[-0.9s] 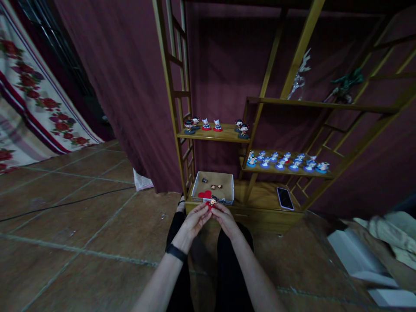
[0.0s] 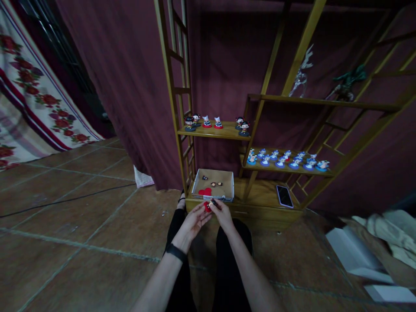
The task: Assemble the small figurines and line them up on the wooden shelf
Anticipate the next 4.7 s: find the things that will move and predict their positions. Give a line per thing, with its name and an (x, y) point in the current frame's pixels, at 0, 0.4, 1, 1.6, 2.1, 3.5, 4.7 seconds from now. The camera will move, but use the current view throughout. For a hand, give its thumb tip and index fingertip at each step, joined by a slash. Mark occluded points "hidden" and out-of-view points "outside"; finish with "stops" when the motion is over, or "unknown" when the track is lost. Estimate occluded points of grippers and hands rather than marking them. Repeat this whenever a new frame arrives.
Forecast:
right hand: (211, 206)/(210, 200) (210, 208)/(211, 199) (206, 211)/(205, 207) (206, 212)/(206, 205) (206, 214)/(205, 204) (209, 212)/(211, 202) (216, 206)/(213, 199)

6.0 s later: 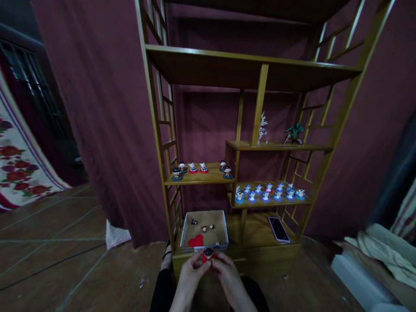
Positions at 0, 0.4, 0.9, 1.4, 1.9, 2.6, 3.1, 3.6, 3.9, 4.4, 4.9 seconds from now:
small black-haired figurine in red: (208, 253) (204, 246) (206, 237) (206, 230) (204, 224) (203, 232) (210, 235) (209, 222) (210, 220) (209, 214) (207, 204)
round red base: (205, 258) (202, 250) (202, 240) (203, 234) (203, 228) (207, 226) (211, 225) (211, 230) (210, 226) (211, 220) (209, 209)
left hand: (211, 263)/(208, 251) (209, 252)/(209, 247) (208, 242)/(210, 239) (210, 237)/(211, 234) (205, 229)/(204, 222) (204, 234)/(204, 222) (208, 233)/(207, 221) (207, 228)/(208, 222) (210, 231)/(210, 221) (214, 225)/(212, 215) (213, 212)/(207, 202)
right hand: (212, 260)/(210, 252) (207, 249)/(204, 243) (208, 240)/(205, 234) (209, 235)/(207, 228) (206, 229)/(206, 220) (209, 233)/(208, 221) (216, 233)/(214, 222) (214, 228)/(211, 220) (215, 228)/(212, 220) (217, 222)/(216, 214) (220, 219)/(217, 211)

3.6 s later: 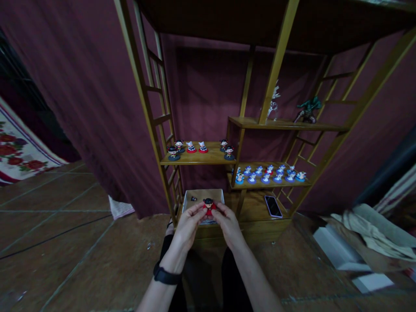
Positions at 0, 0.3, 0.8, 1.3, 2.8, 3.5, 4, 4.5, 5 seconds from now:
small black-haired figurine in red: (209, 204) (209, 201) (208, 196) (207, 186) (212, 185) (215, 194) (216, 197) (217, 211) (216, 201)
round red base: (210, 211) (209, 208) (210, 202) (208, 191) (212, 190) (212, 197) (214, 200) (218, 202) (212, 206)
left hand: (207, 210)/(207, 203) (209, 212)/(209, 202) (214, 207)/(212, 196) (213, 194)/(207, 183) (216, 195)/(210, 182) (217, 200)/(216, 194) (217, 202)/(216, 195) (215, 210)/(215, 198) (218, 206)/(216, 200)
right hand: (213, 209)/(211, 201) (215, 210)/(212, 201) (216, 205)/(215, 196) (220, 201)/(217, 193) (225, 194)/(222, 189) (217, 199)/(215, 193) (218, 202)/(217, 195) (223, 210)/(221, 199) (219, 208)/(217, 200)

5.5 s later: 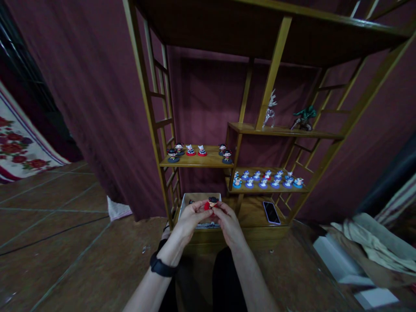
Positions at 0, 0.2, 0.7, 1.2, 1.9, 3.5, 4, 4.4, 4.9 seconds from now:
small black-haired figurine in red: (212, 202) (212, 201) (210, 196) (203, 169) (214, 154) (212, 150) stops
round red base: (207, 206) (209, 205) (209, 201) (204, 174) (213, 157) (212, 154) stops
left hand: (213, 211)/(213, 201) (213, 212)/(211, 198) (215, 208)/(214, 197) (209, 175)/(207, 169) (218, 158)/(212, 149) (221, 152)/(222, 149) (224, 152)/(226, 152) (220, 153)/(219, 149) (218, 155)/(216, 153)
right hand: (215, 208)/(213, 204) (215, 208)/(211, 203) (215, 203)/(213, 196) (214, 213)/(212, 210) (217, 241)/(212, 239) unknown

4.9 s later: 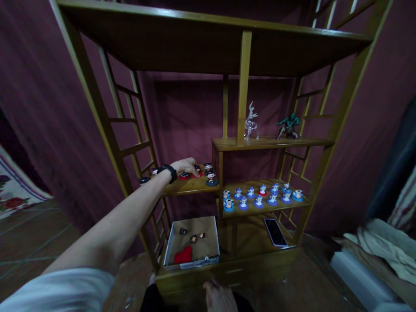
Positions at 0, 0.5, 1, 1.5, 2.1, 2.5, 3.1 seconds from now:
left hand: (201, 178)/(199, 176) (199, 176)/(200, 171) (176, 200)/(177, 191) outside (171, 280)/(171, 279) (179, 260)/(181, 257) (186, 257)/(188, 250)
right hand: (213, 292)/(204, 291) (214, 291)/(205, 292) (215, 293)/(206, 293) (212, 284)/(206, 281) (208, 242)/(205, 241) (202, 238)/(199, 237) (202, 242)/(198, 242)

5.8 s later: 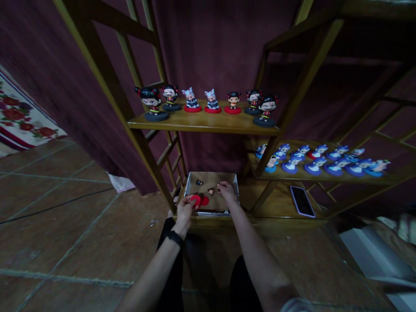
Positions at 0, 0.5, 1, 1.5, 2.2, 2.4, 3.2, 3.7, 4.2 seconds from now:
small black-haired figurine: (218, 186) (214, 219) (216, 243) (214, 249) (211, 263) (209, 266) (205, 280) (209, 286) (206, 285)
round red base: (194, 200) (197, 225) (204, 253) (204, 260) (202, 270) (200, 273) (203, 293) (205, 298) (203, 302)
left hand: (196, 200)/(195, 197) (197, 228)/(194, 221) (207, 253)/(207, 244) (205, 257)/(205, 251) (203, 263)/(201, 263) (205, 268)/(203, 264) (205, 280)/(199, 277) (209, 283)/(202, 282) (207, 286)/(201, 283)
right hand: (219, 186)/(217, 185) (214, 221)/(213, 214) (214, 243)/(215, 233) (212, 250)/(212, 239) (210, 263)/(205, 251) (209, 266)/(202, 253) (208, 285)/(211, 271) (210, 291)/(214, 280) (207, 288)/(213, 277)

